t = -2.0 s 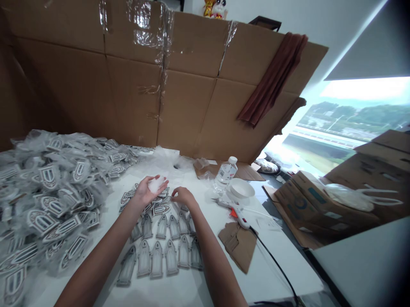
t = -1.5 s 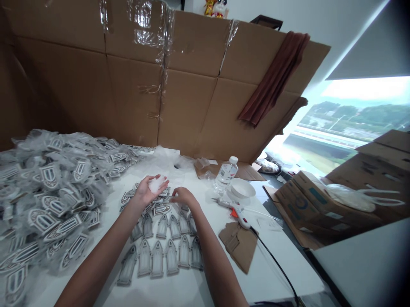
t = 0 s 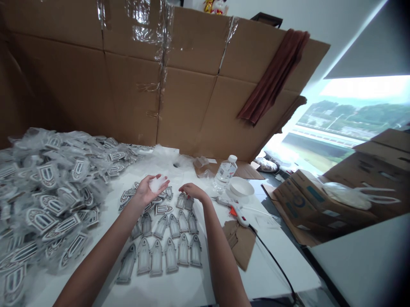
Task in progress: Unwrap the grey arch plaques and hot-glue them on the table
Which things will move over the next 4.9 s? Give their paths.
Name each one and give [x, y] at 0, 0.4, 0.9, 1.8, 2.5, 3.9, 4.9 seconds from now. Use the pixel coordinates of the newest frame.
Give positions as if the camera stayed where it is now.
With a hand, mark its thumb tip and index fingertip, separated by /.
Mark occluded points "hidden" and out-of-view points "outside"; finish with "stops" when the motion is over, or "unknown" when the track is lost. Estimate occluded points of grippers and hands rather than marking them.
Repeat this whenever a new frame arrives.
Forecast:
right hand: [184, 190]/[179, 193] [189, 196]/[183, 194] [188, 194]/[190, 191] [187, 196]/[189, 193] [188, 192]/[185, 189] [171, 198]/[171, 189] [173, 197]/[169, 187]

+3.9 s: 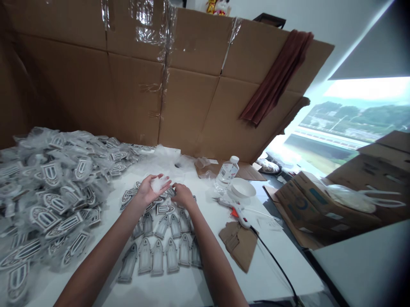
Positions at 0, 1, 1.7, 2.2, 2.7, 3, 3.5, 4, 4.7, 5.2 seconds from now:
small grey arch plaque: [172, 193] [174, 197] [175, 200] [175, 200] [175, 200] [175, 200] [174, 201] [175, 200] [175, 199] hidden
right hand: [172, 199]/[172, 189] [174, 197]/[171, 187] [169, 185]/[168, 182] [172, 183]/[170, 181] [182, 184]/[178, 182] [178, 192]/[176, 191] [178, 197]/[175, 194] [178, 195]/[176, 192] [176, 182]/[176, 182] [175, 202]/[172, 201]

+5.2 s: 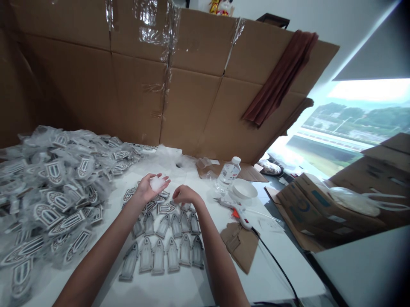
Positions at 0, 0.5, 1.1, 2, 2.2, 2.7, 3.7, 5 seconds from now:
stack of white translucent sheets: [157, 183] [157, 182] [157, 183] [158, 183] [157, 183] [157, 183] [157, 183] [140, 176]
small grey arch plaque: hidden hidden hidden hidden hidden [166, 195] [168, 193] [175, 182]
left hand: [157, 177]/[160, 175] [157, 177]/[160, 175] [157, 177]/[160, 175] [158, 177]/[161, 175] [157, 176]/[160, 175] [157, 176]/[160, 175] [157, 176]/[160, 174] [139, 170]/[142, 167]
right hand: [176, 202]/[173, 201] [175, 213]/[170, 206] [172, 215]/[168, 207] [172, 202]/[165, 200] [171, 198]/[165, 195] [169, 200]/[162, 198] [170, 197]/[164, 193] [177, 175]/[177, 178]

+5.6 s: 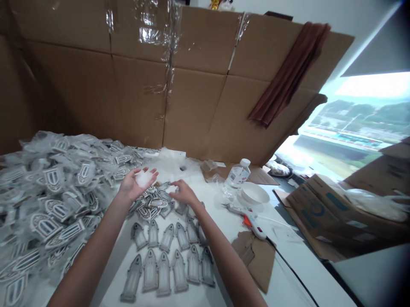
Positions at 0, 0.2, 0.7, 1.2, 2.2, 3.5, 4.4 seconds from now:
stack of white translucent sheets: [143, 178] [141, 177] [142, 177] [141, 177] [143, 179] [151, 186] [150, 186]
bunch of small arch plaques: [151, 204] [147, 204] [137, 201] [119, 198] stops
left hand: [142, 172]/[146, 169] [140, 171]/[144, 168] [141, 171]/[144, 168] [141, 171]/[145, 168] [141, 171]/[146, 168] [153, 180]/[153, 177] [151, 180]/[151, 177]
right hand: [170, 195]/[170, 185] [160, 213]/[157, 197] [145, 203]/[145, 193] [168, 219]/[165, 215] [154, 209]/[159, 195] [158, 186]/[155, 187] [182, 193]/[175, 191]

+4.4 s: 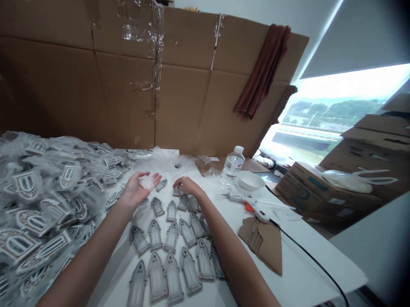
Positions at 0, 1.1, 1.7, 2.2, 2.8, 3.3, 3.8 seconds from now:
right hand: [181, 188]/[173, 188] [155, 193]/[150, 183] [174, 200]/[175, 205] [165, 207]/[167, 211] [157, 188]/[154, 183] [152, 184]/[150, 181] [164, 169]/[160, 166]

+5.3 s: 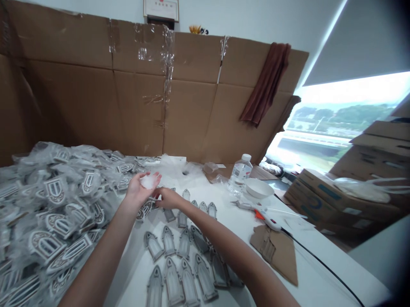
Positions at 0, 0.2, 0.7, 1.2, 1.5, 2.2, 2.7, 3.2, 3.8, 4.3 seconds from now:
small grey arch plaque: [153, 200] [158, 197] [155, 221] stops
right hand: [158, 204]/[153, 198] [163, 197]/[156, 195] [157, 212]/[150, 211] [158, 189]/[155, 182] [158, 183]/[155, 182] [158, 222]/[153, 219] [154, 218]/[150, 211] [159, 202]/[156, 202] [153, 212]/[156, 206] [155, 200]/[157, 200]

